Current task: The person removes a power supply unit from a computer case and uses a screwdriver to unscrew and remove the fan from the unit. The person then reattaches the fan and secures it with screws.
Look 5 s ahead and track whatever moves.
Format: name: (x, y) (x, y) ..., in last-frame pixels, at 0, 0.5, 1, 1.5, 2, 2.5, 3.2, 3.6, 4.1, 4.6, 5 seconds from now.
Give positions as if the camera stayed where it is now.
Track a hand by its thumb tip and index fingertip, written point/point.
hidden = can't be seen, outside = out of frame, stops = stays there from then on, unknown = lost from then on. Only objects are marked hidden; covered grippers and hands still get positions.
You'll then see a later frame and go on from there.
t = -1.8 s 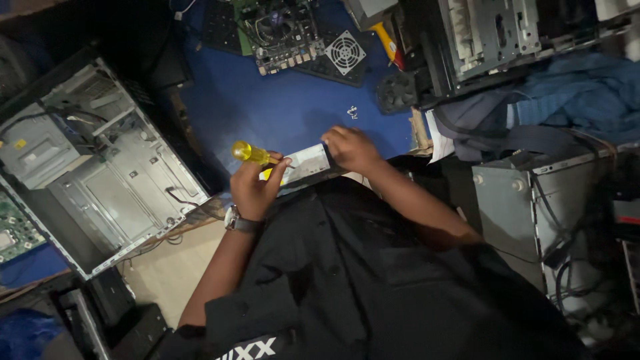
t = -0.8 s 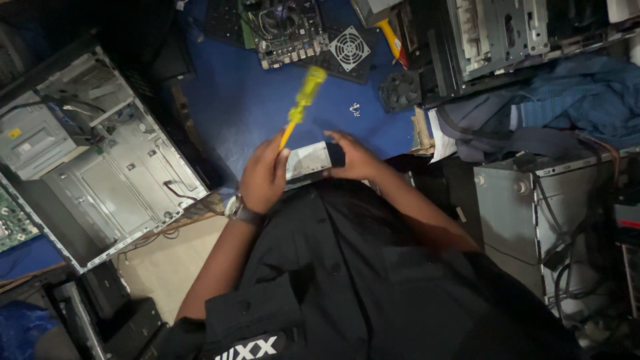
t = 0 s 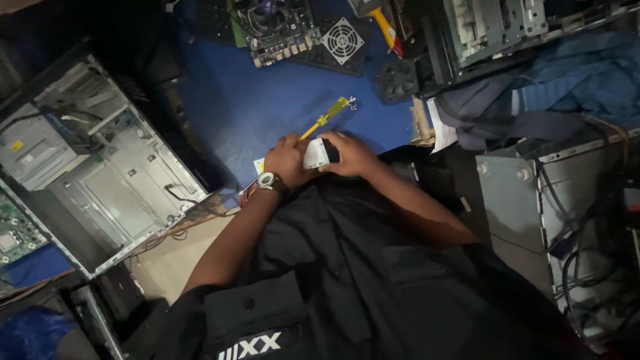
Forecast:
yellow-handled screwdriver: (316, 125) (316, 122) (314, 126) (335, 157) (369, 192) (375, 204) (375, 205) (388, 191) (376, 164) (369, 147) (364, 135)
left hand: (319, 172)/(309, 143) (312, 165)/(308, 139) (309, 167)/(306, 142) (320, 170)/(330, 161) (335, 152)/(341, 147) (346, 159)/(348, 161) (342, 165)/(337, 170) (322, 170)/(316, 140) (330, 174)/(313, 141) (328, 165)/(314, 140) (332, 164)/(313, 140)
right hand: (322, 170)/(320, 136) (321, 144)/(324, 140) (317, 147)/(321, 141) (353, 167)/(361, 155) (389, 227)/(388, 215) (388, 238)/(387, 219) (398, 238)/(393, 220) (414, 217)/(423, 204) (403, 170)/(420, 166) (412, 151)/(411, 127) (427, 119)/(393, 124)

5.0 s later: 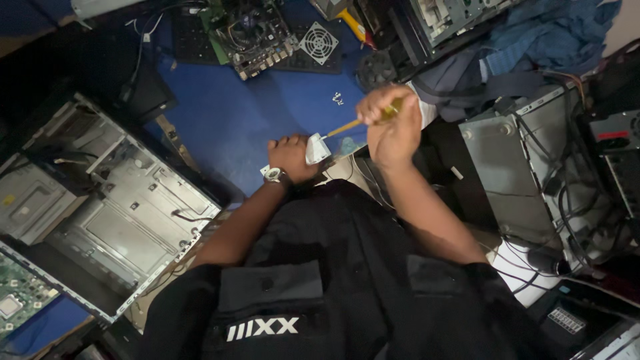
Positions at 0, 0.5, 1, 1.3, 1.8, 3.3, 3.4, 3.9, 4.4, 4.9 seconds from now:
yellow-handled screwdriver: (360, 122) (376, 152) (388, 180) (383, 188) (381, 187) (386, 177) (386, 178) (393, 169) (376, 143) (369, 131)
right hand: (418, 97)/(387, 107) (423, 162)/(414, 174) (419, 215)/(412, 191) (410, 232)/(399, 204) (409, 215)/(401, 205) (412, 198)/(418, 191) (408, 198)/(418, 195) (412, 185)/(417, 176) (382, 160)/(389, 150) (436, 90)/(408, 127)

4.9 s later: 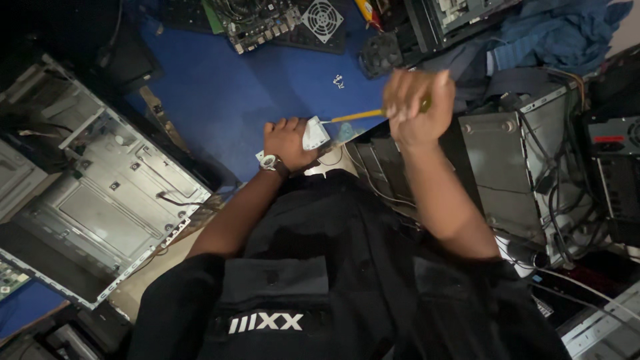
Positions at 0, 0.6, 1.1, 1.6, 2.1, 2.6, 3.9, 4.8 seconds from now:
yellow-handled screwdriver: (374, 113) (386, 141) (375, 131) (379, 127) (383, 124) (387, 121) hidden hidden
silver power supply unit with yellow label: (294, 146) (289, 141) (282, 140) (281, 138) (281, 135) (283, 133) (284, 130) (276, 129)
left hand: (322, 149)/(305, 121) (316, 144)/(299, 116) (309, 146)/(300, 115) (316, 137)/(306, 111) (317, 137)/(303, 104) (317, 136)/(301, 106) (311, 138)/(296, 108) (310, 124)/(300, 104)
right hand: (447, 72)/(414, 111) (325, 117)/(324, 106) (315, 118)/(317, 112) (314, 118)/(313, 110) (319, 138)/(311, 101) (313, 143)/(313, 98) (315, 140)/(313, 97) (311, 116)/(311, 103)

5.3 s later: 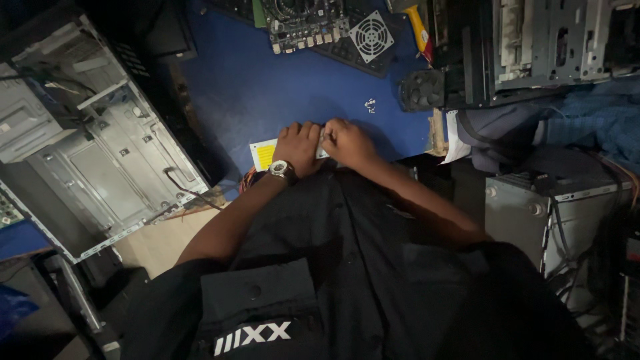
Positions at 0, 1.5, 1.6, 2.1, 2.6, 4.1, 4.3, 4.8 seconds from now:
yellow-handled screwdriver: hidden hidden (382, 169) (384, 168) (394, 175) (283, 170) (271, 168) (242, 174)
silver power supply unit with yellow label: (291, 150) (290, 157) (290, 156) (289, 160) (280, 160) (302, 175) (301, 178) (297, 188)
small silver screw: (323, 135) (351, 119) (362, 118) (367, 116) hidden hidden hidden hidden
left hand: (323, 157)/(319, 131) (325, 159)/(315, 137) (326, 160)/(315, 137) (322, 171)/(317, 131) (294, 180)/(299, 164) (282, 199)/(269, 174) (280, 201)/(269, 173) (279, 208)/(271, 185)
right hand: (324, 137)/(329, 131) (352, 120)/(350, 118) (363, 118)/(361, 116) (368, 116)/(372, 115) (389, 167)/(387, 163) (304, 159)/(312, 176) (310, 153)/(303, 173) (253, 153)/(276, 168)

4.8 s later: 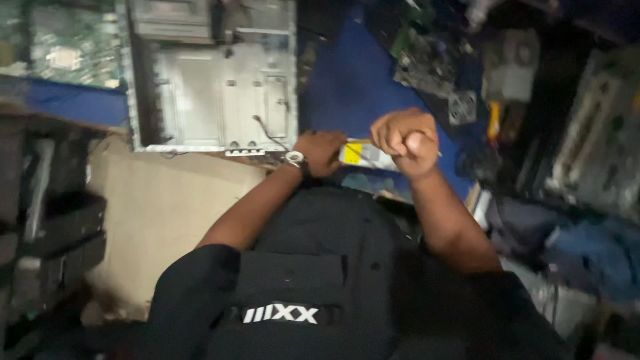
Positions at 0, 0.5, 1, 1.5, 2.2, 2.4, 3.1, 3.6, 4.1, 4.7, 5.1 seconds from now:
yellow-handled screwdriver: (378, 143) (317, 147) (308, 147) (313, 149) (321, 149) (316, 153) (318, 151) (319, 152) (335, 146) (339, 133) (334, 140)
silver power supply unit with yellow label: (368, 155) (355, 167) (357, 167) (361, 166) (360, 164) (360, 164) (363, 165) stops
left hand: (341, 164)/(344, 138) (326, 169)/(334, 144) (325, 172)/(332, 148) (330, 172)/(334, 145) (332, 171)/(336, 143) (334, 167)/(336, 143) (333, 169)/(336, 143) (334, 179)/(338, 149) (333, 178)/(338, 150) (335, 175)/(337, 148) (338, 181)/(337, 147)
right hand: (416, 137)/(408, 152) (347, 135)/(334, 126) (344, 98)/(327, 133) (338, 149)/(327, 129) (360, 139)/(340, 132) (354, 140)/(335, 142) (359, 147)/(339, 129) (367, 145)/(343, 133) (395, 116)/(354, 126) (365, 113)/(361, 101) (374, 122)/(353, 116)

